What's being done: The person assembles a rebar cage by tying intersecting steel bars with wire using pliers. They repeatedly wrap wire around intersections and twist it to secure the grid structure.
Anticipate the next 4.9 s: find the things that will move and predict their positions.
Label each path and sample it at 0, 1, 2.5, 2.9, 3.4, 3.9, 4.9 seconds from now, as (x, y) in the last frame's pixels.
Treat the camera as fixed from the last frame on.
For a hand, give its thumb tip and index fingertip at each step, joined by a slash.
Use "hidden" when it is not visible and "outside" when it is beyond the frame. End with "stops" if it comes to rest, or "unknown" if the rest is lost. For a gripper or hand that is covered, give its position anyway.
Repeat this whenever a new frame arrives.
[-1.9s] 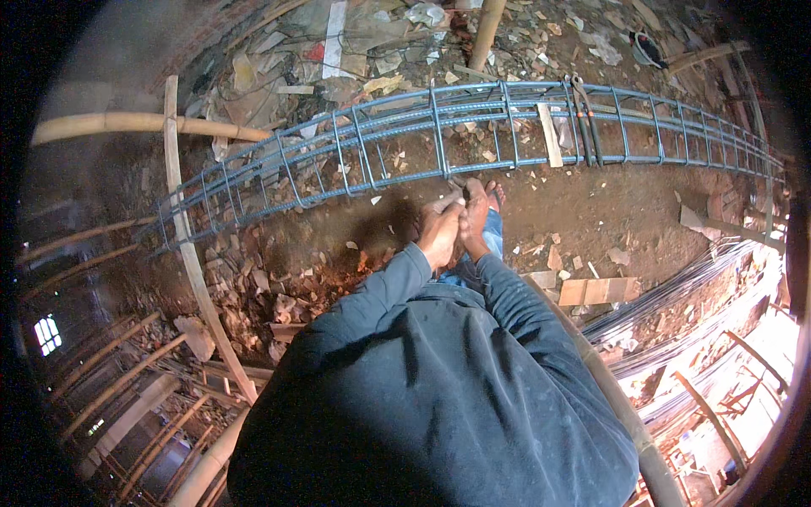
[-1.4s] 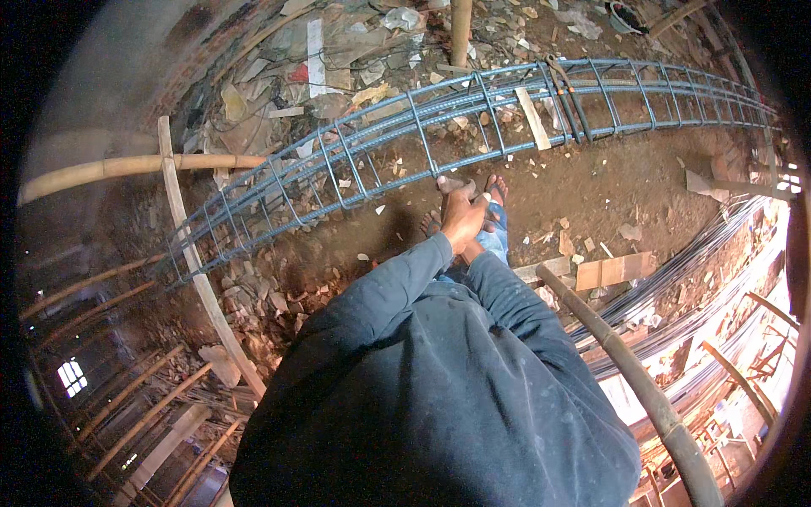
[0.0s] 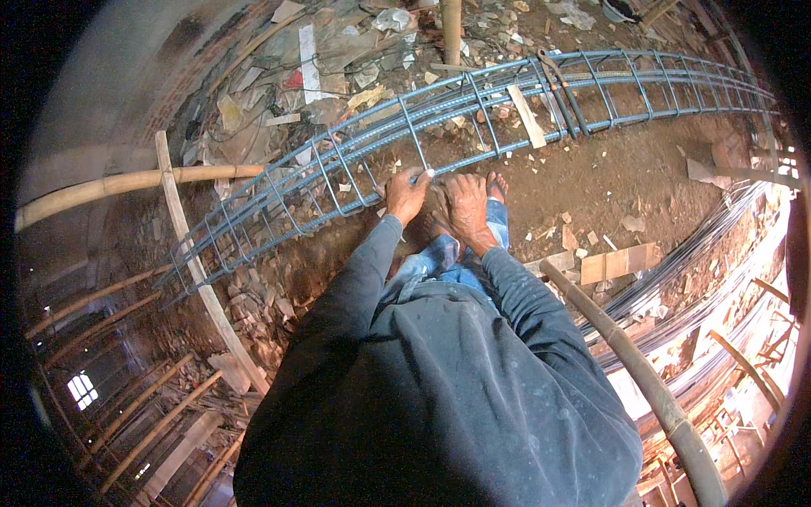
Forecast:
metal tying pliers with dark handles: (559, 93) (559, 88) (464, 225) (458, 225) (457, 223) stops
left hand: (432, 174)/(423, 172) (437, 142)/(425, 150) (436, 152)/(436, 151) (439, 153)/(431, 149) (435, 148)/(420, 173) (435, 147)/(420, 171) (427, 147)/(415, 162)
right hand: (439, 193)/(445, 182) (557, 107)/(577, 91) (468, 242)/(462, 234) (469, 242)/(459, 233) (471, 240)/(460, 231) (471, 236)/(452, 228) (465, 253)/(474, 231)

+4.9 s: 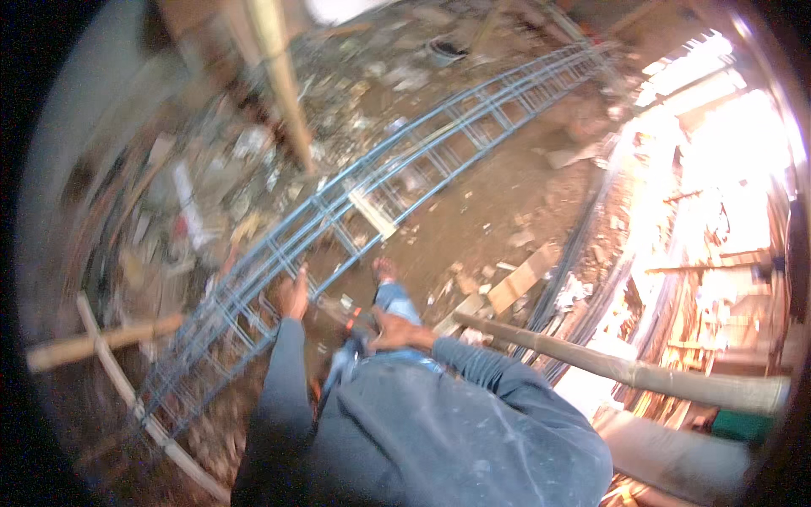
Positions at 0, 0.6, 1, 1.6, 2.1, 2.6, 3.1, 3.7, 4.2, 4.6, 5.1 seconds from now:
metal tying pliers with dark handles: (351, 318) (344, 293) (347, 283) (361, 284) (365, 283) (368, 287) (362, 304) (364, 306) (361, 301) (357, 301) (361, 309)
left hand: (305, 268)/(301, 283) (301, 259)/(296, 277) (302, 261)/(295, 283) (311, 262)/(283, 271) (291, 259)/(276, 272) (280, 237)/(268, 240) (281, 234)/(271, 234) (274, 234)/(270, 234) stops
right hand: (371, 345)/(371, 323) (372, 301)/(373, 296) (377, 286)/(379, 281) (389, 271)/(376, 261) (393, 270)/(372, 258) (396, 278)/(386, 269) (378, 319)/(391, 312) (383, 331)/(393, 324) (392, 313)/(386, 293) (390, 311)/(370, 291) (388, 324)/(384, 310)

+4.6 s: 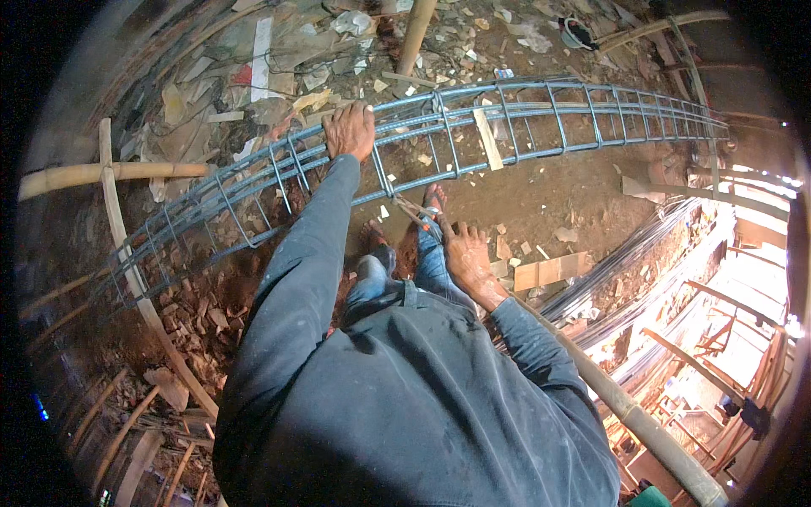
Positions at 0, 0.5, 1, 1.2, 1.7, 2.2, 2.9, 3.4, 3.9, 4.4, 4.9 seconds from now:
metal tying pliers with dark handles: (424, 217) (421, 227) (411, 229) (412, 233) (414, 238) (412, 238) (414, 238) (417, 236) (421, 236) stops
right hand: (453, 242)/(443, 213) (442, 253)/(443, 238) (430, 249)/(435, 236) (432, 253)/(432, 236) (421, 259)/(423, 250) (412, 256)/(418, 254) (415, 259)/(418, 253) (425, 273)/(421, 267) (429, 271)/(448, 236) (432, 262)/(437, 250) (430, 254)/(431, 266)

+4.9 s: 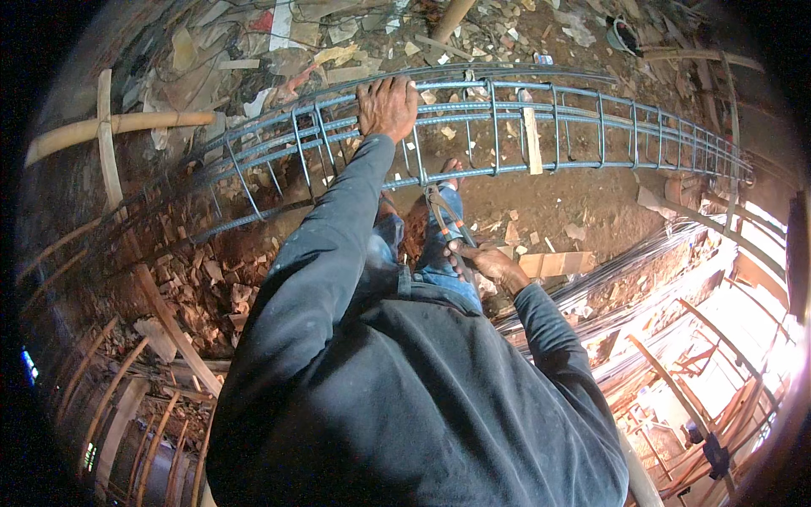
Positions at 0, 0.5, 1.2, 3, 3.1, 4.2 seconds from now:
right hand: (451, 246)/(448, 257) (453, 250)/(453, 231) (445, 264)/(447, 267) (459, 259)/(467, 249) (458, 258)/(466, 248) (444, 267)/(453, 247)

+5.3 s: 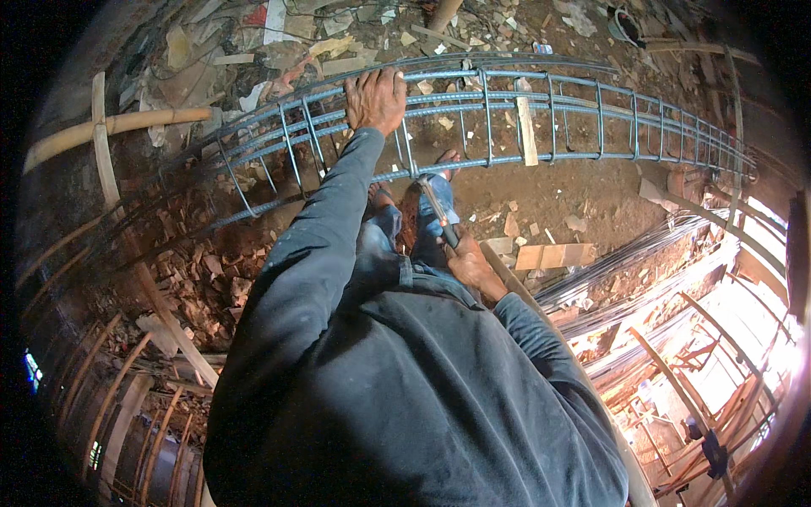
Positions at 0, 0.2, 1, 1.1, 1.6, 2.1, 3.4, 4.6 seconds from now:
metal tying pliers with dark handles: (441, 215) (439, 218) (439, 218) (440, 218) (440, 212) (448, 221) (493, 180) (510, 183)
left hand: (400, 76)/(391, 71) (398, 76)/(390, 72) (397, 77)/(389, 72) (397, 77)/(388, 71) (396, 75)/(387, 70) (396, 75)/(387, 70) outside (518, 154)/(506, 138)
right hand: (438, 245)/(449, 232) (435, 244)/(441, 245) (441, 259)/(442, 254) (444, 256)/(446, 253) (444, 240)/(456, 231) (456, 234)/(448, 262) (475, 198)/(476, 195) (491, 196)/(498, 188)

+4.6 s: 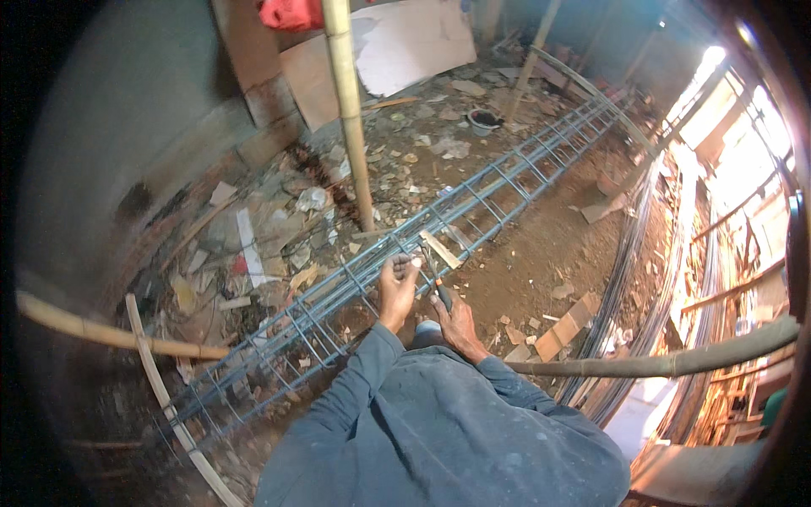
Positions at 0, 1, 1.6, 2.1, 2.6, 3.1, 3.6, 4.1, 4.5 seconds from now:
metal tying pliers with dark handles: (436, 281) (425, 245) (478, 208) (459, 217) stops
short flat wooden strip: (441, 250) (441, 250) (441, 250) (441, 250) (441, 250) (422, 242) (363, 255) stops
thin piece of tie wire: (412, 257) (402, 242) (328, 261) (338, 311) (333, 308) (331, 304) (336, 295) (339, 282) (340, 281)
left hand: (419, 259)/(412, 257) (407, 247)/(412, 252) (322, 252)/(329, 256) (337, 317)/(338, 316) (334, 312)/(334, 310) (336, 301)/(337, 306) (343, 294)/(341, 296) (347, 283)/(342, 282) (348, 279)/(342, 280)
right hand: (434, 299)/(441, 294) (433, 256)/(432, 263) (476, 221)/(481, 223) (461, 228)/(474, 216) (445, 219)/(448, 211) (430, 253)/(430, 243) (375, 256)/(372, 250) stops

